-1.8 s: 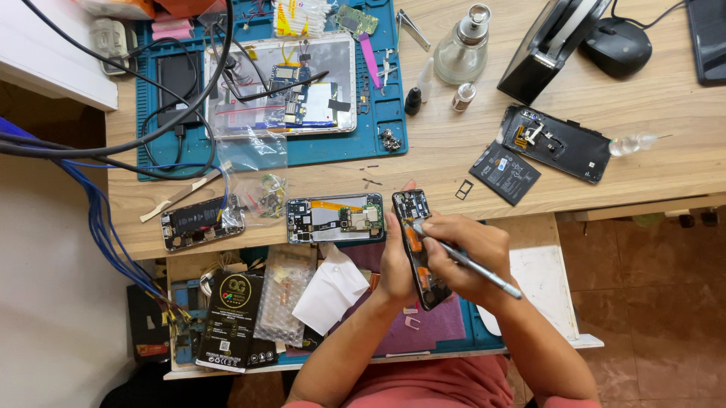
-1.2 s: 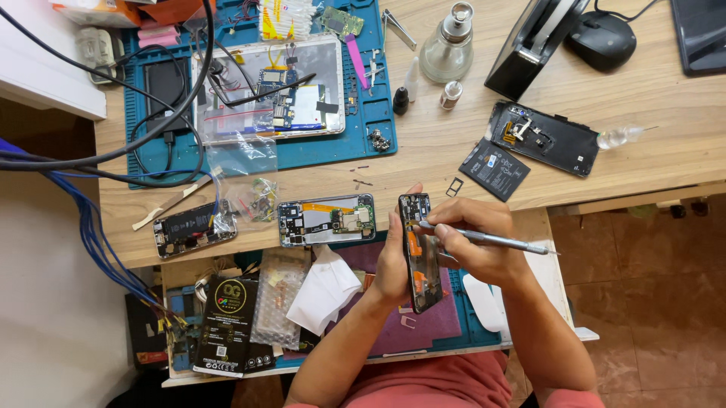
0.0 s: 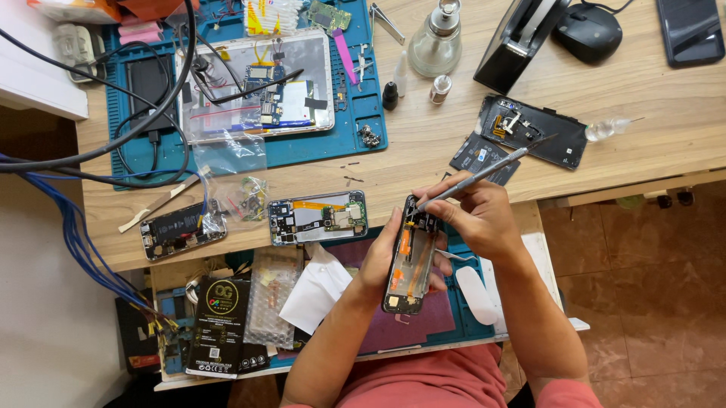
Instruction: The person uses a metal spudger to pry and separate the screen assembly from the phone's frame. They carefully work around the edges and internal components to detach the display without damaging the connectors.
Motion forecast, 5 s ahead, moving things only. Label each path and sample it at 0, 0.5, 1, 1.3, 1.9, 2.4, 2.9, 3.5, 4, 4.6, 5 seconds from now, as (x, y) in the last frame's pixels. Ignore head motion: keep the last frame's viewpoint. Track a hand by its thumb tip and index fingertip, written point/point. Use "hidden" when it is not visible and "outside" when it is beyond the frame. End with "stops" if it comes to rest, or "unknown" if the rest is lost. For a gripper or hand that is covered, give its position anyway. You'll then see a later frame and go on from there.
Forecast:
metal spudger knife: (474, 179) (475, 181) (481, 198) (479, 193) (477, 183) (479, 187) (480, 193) (478, 190) (478, 209) stops
left hand: (394, 201)/(448, 240) (395, 201)/(450, 241) (394, 201)/(449, 233) (394, 202)/(448, 238) (399, 206)/(448, 244) (402, 209)/(449, 241) (401, 212)/(450, 239) (403, 211)/(449, 241) (400, 213)/(440, 217) (398, 215)/(443, 239) (401, 217)/(443, 230)
right hand: (428, 207)/(430, 197) (427, 209)/(431, 198) (417, 212)/(425, 201) (421, 211)/(426, 202) (427, 213)/(431, 202) (427, 214)/(431, 205) (425, 217)/(430, 210) (426, 216)/(430, 209) (418, 223)/(426, 212) (417, 222)/(423, 214) (423, 223)/(427, 215)

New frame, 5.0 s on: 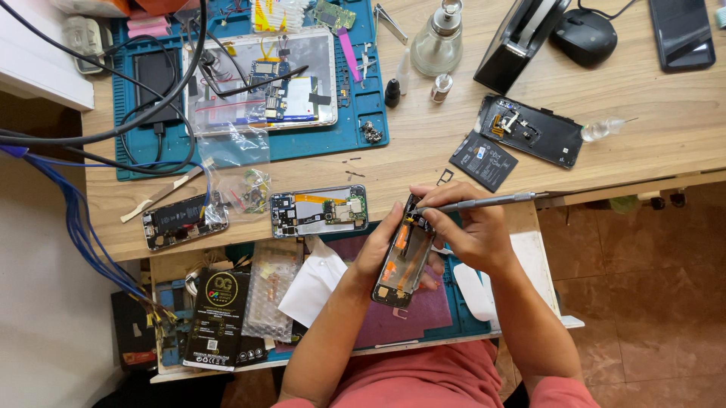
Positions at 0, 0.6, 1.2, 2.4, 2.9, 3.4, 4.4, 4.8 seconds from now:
left hand: (400, 211)/(442, 225) (399, 204)/(444, 234) (402, 207)/(444, 233) (384, 201)/(442, 230) (386, 210)/(438, 241) (386, 207)/(440, 239) (385, 211)/(439, 241) (386, 203)/(441, 236)
right hand: (423, 212)/(427, 204) (422, 210)/(428, 205) (423, 214)/(428, 206) (419, 223)/(424, 213) (416, 226)/(420, 215) (418, 225)/(422, 212) stops

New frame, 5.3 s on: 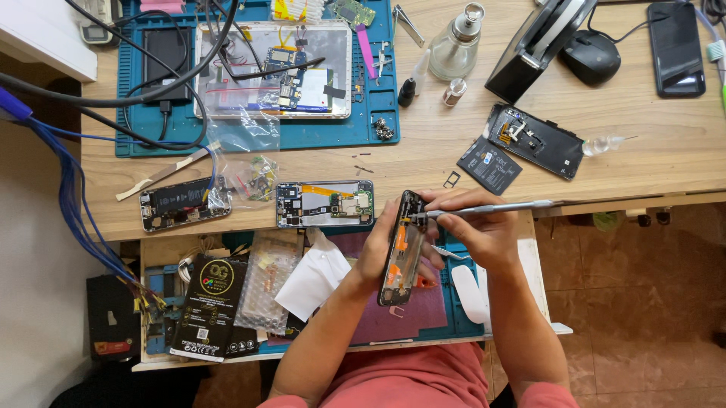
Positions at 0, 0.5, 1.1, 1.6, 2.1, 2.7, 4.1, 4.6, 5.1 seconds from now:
opened phone frame with orange strips: (403, 249) (380, 233) (340, 222) (333, 224) (384, 238) (386, 238) (392, 238) stops
metal spudger knife: (492, 209) (515, 209) (486, 187) (489, 191) (488, 236) (451, 243) (451, 267) (450, 267) (456, 262)
left hand: (392, 215)/(430, 211) (342, 204)/(371, 171) (291, 211)/(303, 168) (281, 214)/(292, 171) (338, 221)/(359, 181) (343, 221)/(365, 180) (354, 214)/(379, 181) stops
right hand: (438, 218)/(442, 207) (471, 199)/(471, 199) (446, 202)/(450, 194) (445, 206)/(447, 195) (416, 231)/(421, 220) (398, 243)/(407, 232) (394, 248)/(405, 239) stops

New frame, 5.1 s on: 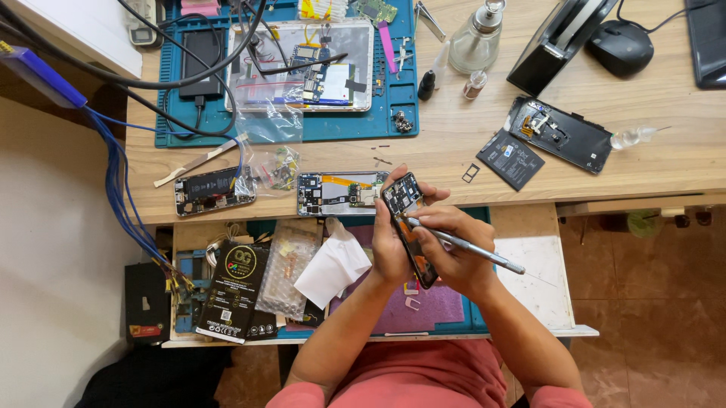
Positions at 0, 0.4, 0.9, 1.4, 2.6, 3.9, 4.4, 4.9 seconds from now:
opened phone frame with orange strips: (413, 229) (416, 229) (421, 232) (422, 234) (425, 238) (426, 249) stops
metal spudger knife: (471, 247) (476, 246) (481, 239) (486, 237) (499, 230) (486, 209) stops
left hand: (375, 200)/(401, 170) (377, 200)/(404, 170) (384, 201)/(415, 172) (389, 200)/(420, 174) (399, 197)/(433, 176) (411, 203)/(455, 216) (413, 203)/(453, 223) (418, 200)/(456, 223)
right hand: (412, 227)/(419, 222) (417, 228)/(421, 220) (421, 226)/(426, 219) (425, 223)/(429, 219) (432, 223)/(437, 218) (434, 214)/(437, 206) stops

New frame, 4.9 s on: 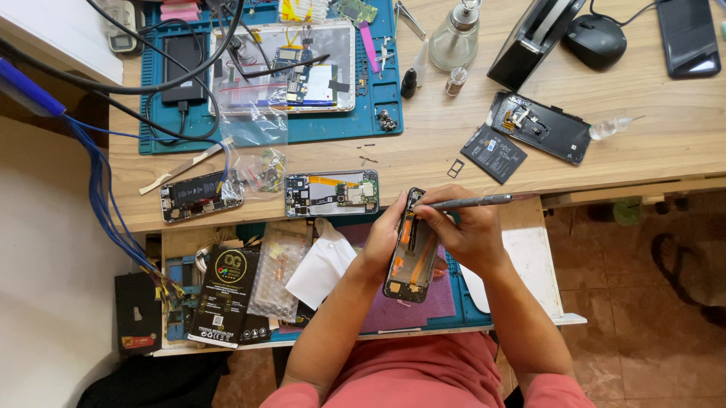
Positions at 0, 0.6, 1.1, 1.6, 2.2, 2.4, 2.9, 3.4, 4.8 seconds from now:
opened phone frame with orange strips: (413, 246) (413, 245) (412, 242) (412, 241) (411, 250) (412, 250) (388, 235) (377, 229) (387, 232)
metal spudger knife: (472, 202) (476, 202) (474, 204) (475, 202) (483, 191) (490, 188) (499, 160) (428, 149) (412, 141)
small clear needle-tip bottle: (608, 128) (608, 128) (608, 128) (608, 128) (608, 128) (608, 128) (608, 128) (608, 128) (404, 201)
left hand: (404, 195)/(443, 216) (403, 202)/(438, 220) (406, 190)/(438, 195) (399, 191)/(438, 200) (410, 200)/(444, 209) (411, 201)/(442, 214) (371, 182)/(414, 176) (350, 179)/(390, 168) (362, 182)/(403, 172)
right hand: (418, 207)/(422, 204) (422, 206)/(424, 202) (417, 205)/(420, 202) (419, 201)/(423, 196) (426, 200)/(426, 195) (432, 197)/(434, 194) (473, 173)/(482, 178) (422, 178)/(440, 176) (403, 201)/(392, 183)

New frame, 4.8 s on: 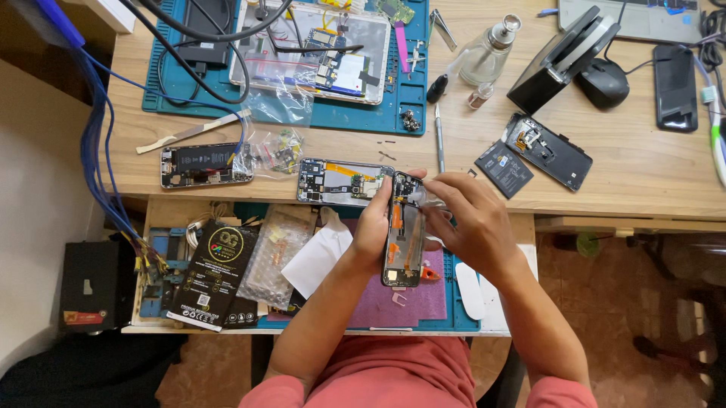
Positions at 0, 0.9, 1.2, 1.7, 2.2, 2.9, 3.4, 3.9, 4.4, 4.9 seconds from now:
opened phone frame with orange strips: (405, 230) (403, 230) (403, 230) (403, 230) (404, 229) (398, 231) (380, 205) (376, 199) (396, 208) (399, 203)
metal spudger knife: (439, 145) (439, 145) (439, 145) (439, 145) (439, 145) (439, 145) (439, 145) (442, 143) (488, 210) (459, 210)
small clear needle-tip bottle: (432, 201) (426, 198) (426, 199) (424, 199) (523, 178) (633, 156) (623, 147) stops
left hand: (388, 177)/(428, 173) (387, 179)/(424, 177) (387, 181)/(423, 179) (387, 178)/(426, 186) (386, 175)/(429, 188) (373, 175)/(420, 169) (345, 167)/(374, 142) (338, 170)/(367, 143) (353, 171)/(408, 158) (357, 169)/(412, 157)
right hand: (429, 201)/(425, 181) (429, 199)/(419, 182) (429, 198)/(418, 181) (428, 199)/(417, 182) (426, 199)/(413, 179) (609, 157)/(642, 147) (636, 149)/(657, 144) (438, 180)/(456, 160) (448, 207)/(448, 193) (422, 200)/(420, 187)

